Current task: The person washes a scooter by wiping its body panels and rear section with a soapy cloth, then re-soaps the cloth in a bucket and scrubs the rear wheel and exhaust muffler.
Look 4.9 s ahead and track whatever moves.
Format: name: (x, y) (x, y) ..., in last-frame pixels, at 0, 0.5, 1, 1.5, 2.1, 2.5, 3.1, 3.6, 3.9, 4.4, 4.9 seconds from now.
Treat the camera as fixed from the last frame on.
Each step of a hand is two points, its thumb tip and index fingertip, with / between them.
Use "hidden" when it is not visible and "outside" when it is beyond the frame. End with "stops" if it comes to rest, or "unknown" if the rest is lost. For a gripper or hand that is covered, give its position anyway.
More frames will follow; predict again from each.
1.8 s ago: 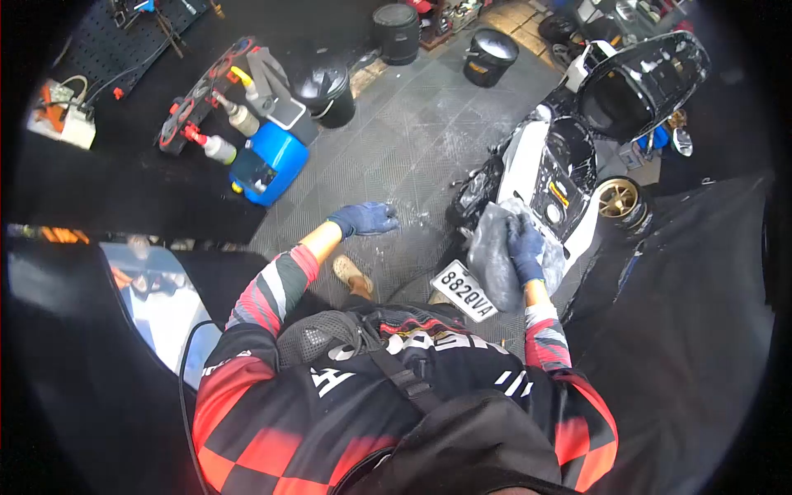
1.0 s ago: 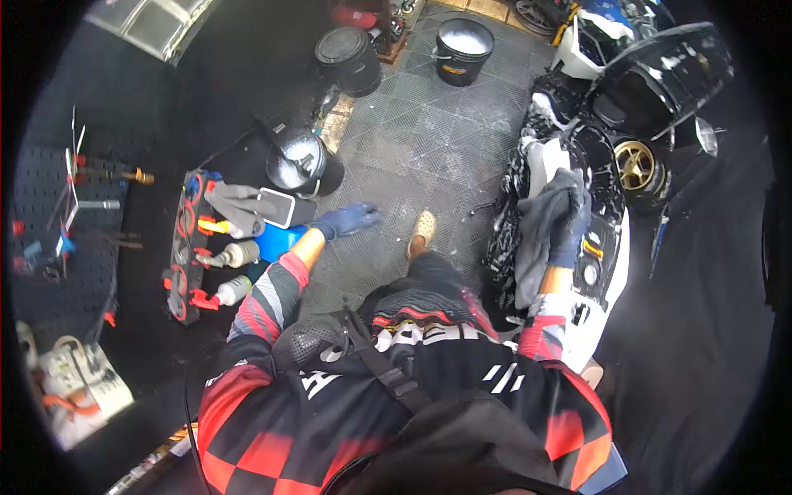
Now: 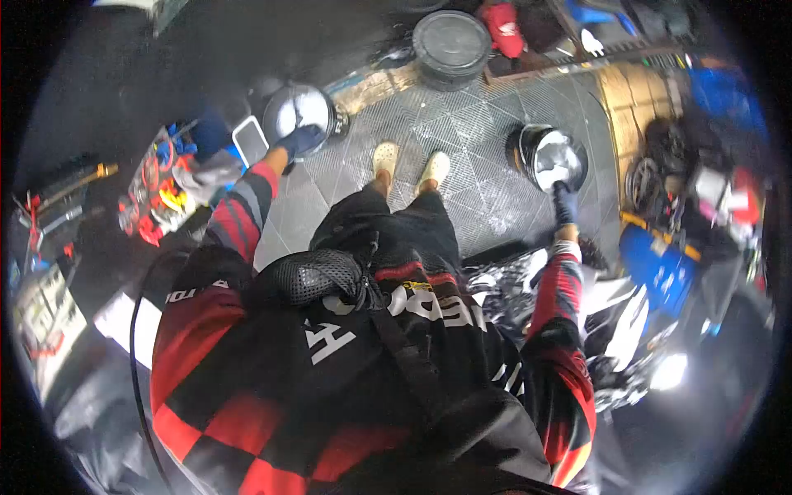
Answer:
soapy grey cloth: hidden hidden hidden hidden (309, 124) (275, 136) (252, 154) (271, 289) (335, 336) (395, 366) (468, 313)
left hand: (317, 140)/(321, 132) (343, 170)/(343, 169) (333, 217)/(338, 215) (368, 169)/(367, 169) (333, 183)/(333, 183) (310, 160)/(306, 163) (286, 149)/(284, 151) (314, 303)/(304, 295) (351, 354)/(349, 349) (378, 363)/(381, 358) (474, 303)/(474, 304)
right hand: (554, 179)/(554, 182) (420, 105)/(422, 103) (322, 128)/(323, 126) (341, 118)/(335, 118) (310, 121)/(309, 120) (268, 134)/(261, 131) (234, 173)/(228, 175) (247, 292)/(239, 295) (300, 303)/(302, 302) unknown

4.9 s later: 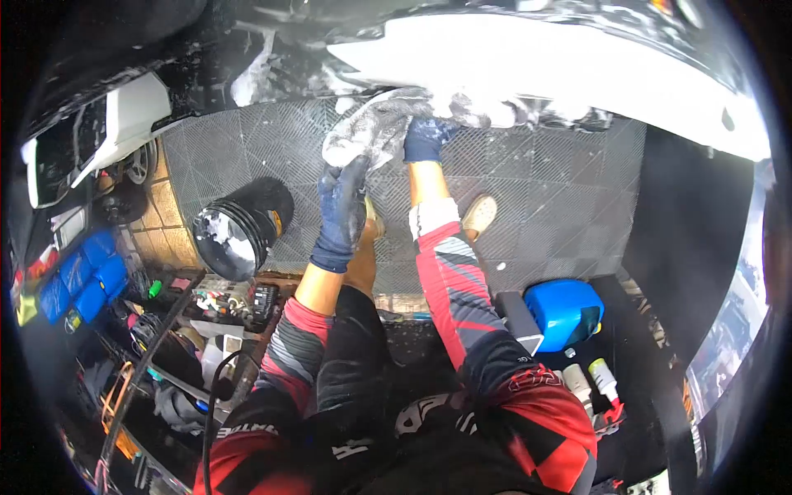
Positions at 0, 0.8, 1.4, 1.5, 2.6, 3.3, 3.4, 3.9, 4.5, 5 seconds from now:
soapy grey cloth: (386, 124) (352, 116) (564, 137) (605, 132) (583, 106) (692, 168) (700, 118) (713, 133) (728, 122) (748, 155)
left hand: (362, 168)/(364, 155) (336, 150)/(338, 145) (517, 171)/(523, 156) (550, 153)/(549, 139) (568, 108)/(554, 90) (699, 230)/(713, 214) unknown

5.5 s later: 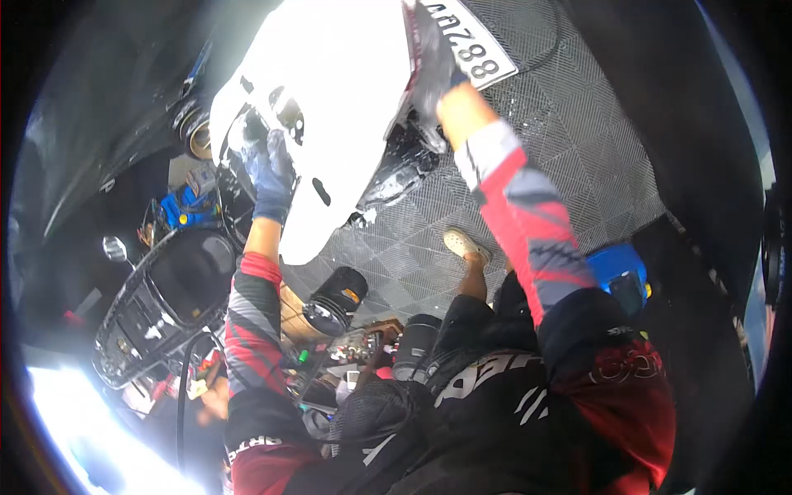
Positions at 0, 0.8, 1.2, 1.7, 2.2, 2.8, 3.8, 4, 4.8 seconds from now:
soapy grey cloth: (429, 62) (453, 93) (428, 33) (411, 17) (410, 47) (439, 82) (456, 49) (433, 51) (449, 48)
left hand: (284, 139)/(272, 128) (282, 139)/(270, 120) (274, 137)/(261, 121) (261, 139)/(256, 132) (258, 149)/(257, 138) (255, 143)/(252, 132) (271, 142)/(260, 122) (272, 149)/(268, 131) (278, 140)/(265, 119)
right hand: (381, 43)/(381, 22) (428, 32)/(401, 16) (404, 61)/(400, 28) (401, 48)/(397, 18) (394, 48)/(385, 38) (429, 101)/(427, 73) (435, 44)/(443, 33) (426, 33)/(424, 25) (442, 47)/(432, 36)

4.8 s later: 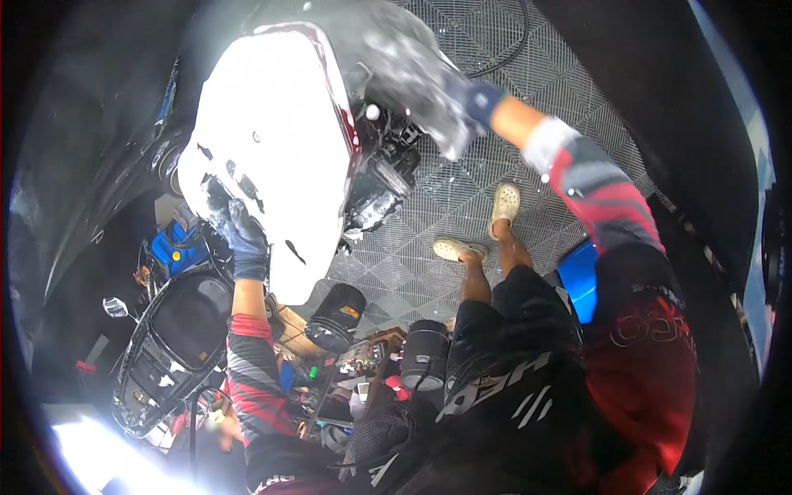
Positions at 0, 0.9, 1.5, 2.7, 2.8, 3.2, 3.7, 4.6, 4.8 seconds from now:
soapy grey cloth: (406, 72) hidden hidden hidden hidden hidden (440, 82) hidden hidden
left hand: (245, 201)/(228, 184) (231, 197)/(215, 179) (228, 194)/(219, 183) (229, 197)/(213, 180) (229, 199)/(214, 182) (231, 197)/(215, 179) (235, 202)/(217, 181) (224, 222)/(194, 211) (219, 223)/(192, 211)

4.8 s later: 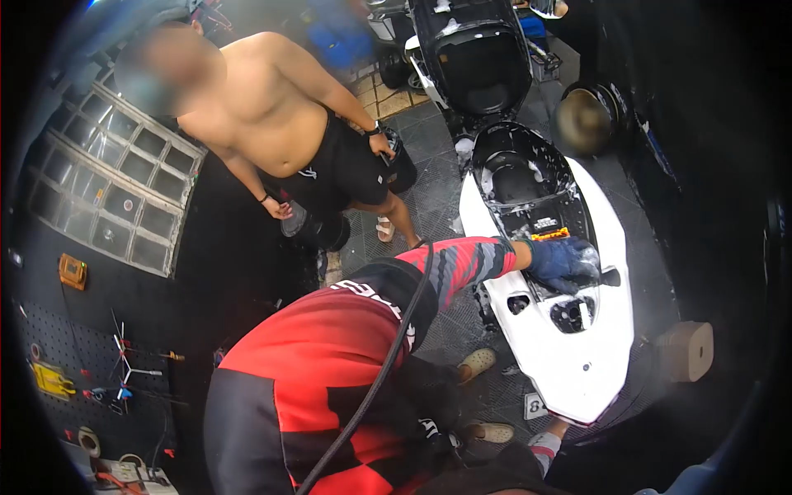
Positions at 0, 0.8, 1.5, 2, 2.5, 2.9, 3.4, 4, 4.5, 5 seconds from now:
soapy grey cloth: hidden (688, 415) (525, 394) (529, 417) (551, 454) (507, 449) (511, 394) (532, 371) (496, 356) (500, 373)
left hand: (575, 289)/(597, 275) (587, 372)/(589, 357) (508, 384)/(503, 354) (496, 404)/(494, 386) (478, 437)/(496, 411) (486, 457)/(495, 439) (487, 402)/(500, 395) (522, 359)/(519, 348) (526, 370)/(520, 357) (524, 374)/(515, 366)
right hand: (567, 359)/(579, 352) (699, 401)/(706, 382) (563, 403)/(551, 377) (533, 446)/(511, 431) outside (615, 335)/(606, 323) (539, 280)/(536, 270) (533, 268)/(540, 259) stops

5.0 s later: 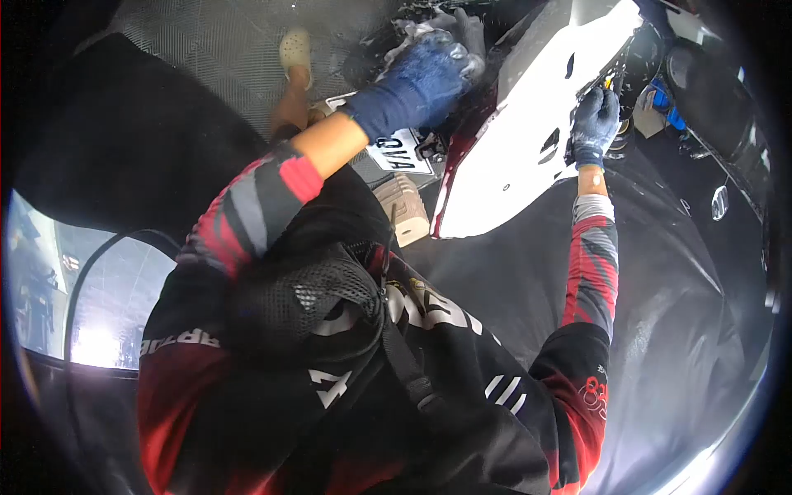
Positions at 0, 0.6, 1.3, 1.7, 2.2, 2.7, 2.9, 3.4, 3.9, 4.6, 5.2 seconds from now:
soapy grey cloth: (445, 40) (423, 82) (405, 88) (434, 87) (437, 71) (440, 68) (438, 75) (434, 73) (422, 85) (415, 81) (433, 70)
left hand: (459, 79)/(471, 64) (407, 96)/(417, 76) (444, 28)/(448, 22) (494, 40)/(491, 34) (490, 57)/(492, 48) (490, 57)/(494, 45) (492, 56)/(496, 42) (506, 58)/(511, 37) (503, 67)/(507, 40) (388, 72)/(408, 50) (450, 48)/(438, 39)
right hand: (595, 86)/(596, 88) (406, 234)/(398, 219) (396, 151)/(400, 129) (420, 166)/(418, 172) (423, 158)/(422, 135) (439, 171)/(438, 141) (435, 173)/(427, 138) (440, 196)/(408, 171) (509, 268)/(506, 257) (585, 94)/(602, 87) (585, 94)/(599, 85)

